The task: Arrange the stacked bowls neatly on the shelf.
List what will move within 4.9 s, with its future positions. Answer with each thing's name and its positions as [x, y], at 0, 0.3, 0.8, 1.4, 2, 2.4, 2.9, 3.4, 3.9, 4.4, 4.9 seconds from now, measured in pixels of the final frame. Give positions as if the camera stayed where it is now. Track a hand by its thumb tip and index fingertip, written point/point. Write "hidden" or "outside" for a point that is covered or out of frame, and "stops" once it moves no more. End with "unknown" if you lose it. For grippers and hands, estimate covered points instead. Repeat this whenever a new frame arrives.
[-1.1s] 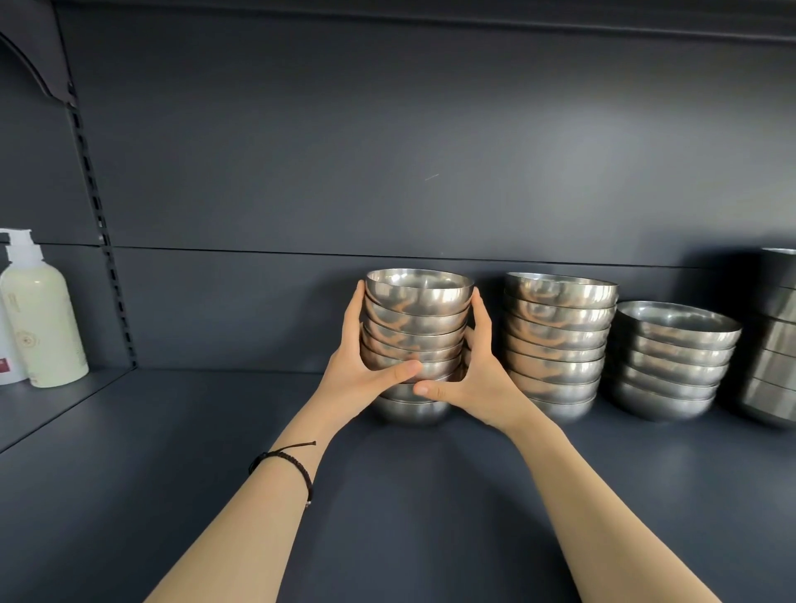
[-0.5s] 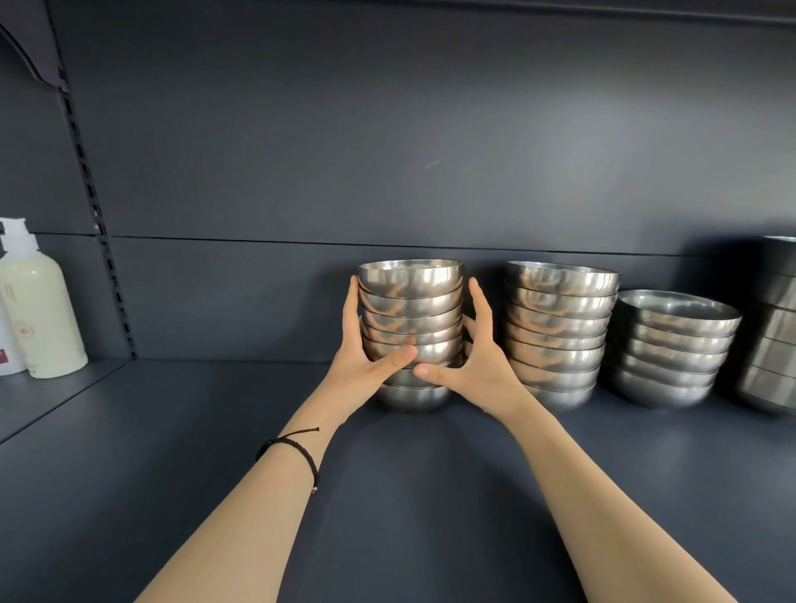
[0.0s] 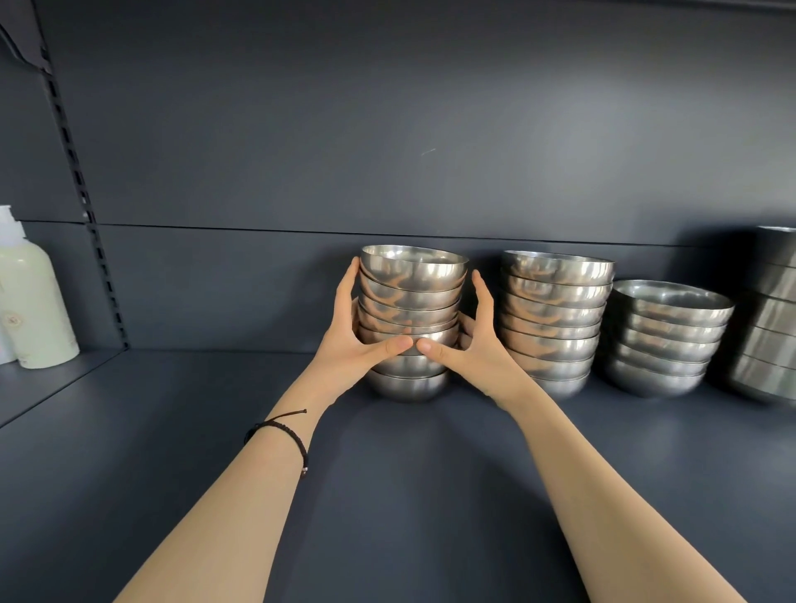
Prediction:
left hand: [419, 339]/[363, 257] [417, 338]/[356, 264] [417, 340]/[356, 260] [421, 341]/[364, 259] [405, 307]/[374, 244] [400, 289]/[377, 239] [394, 279]/[383, 243] [382, 283]/[372, 257] [415, 312]/[364, 257] [424, 315]/[368, 262] [399, 333]/[364, 290]
right hand: [413, 347]/[469, 271] [415, 349]/[471, 273] [420, 355]/[469, 276] [423, 361]/[472, 279] [433, 300]/[468, 244] [437, 281]/[475, 243] [444, 282]/[470, 249] [445, 283]/[470, 252] [415, 332]/[470, 266] [415, 333]/[474, 264] [422, 345]/[471, 283]

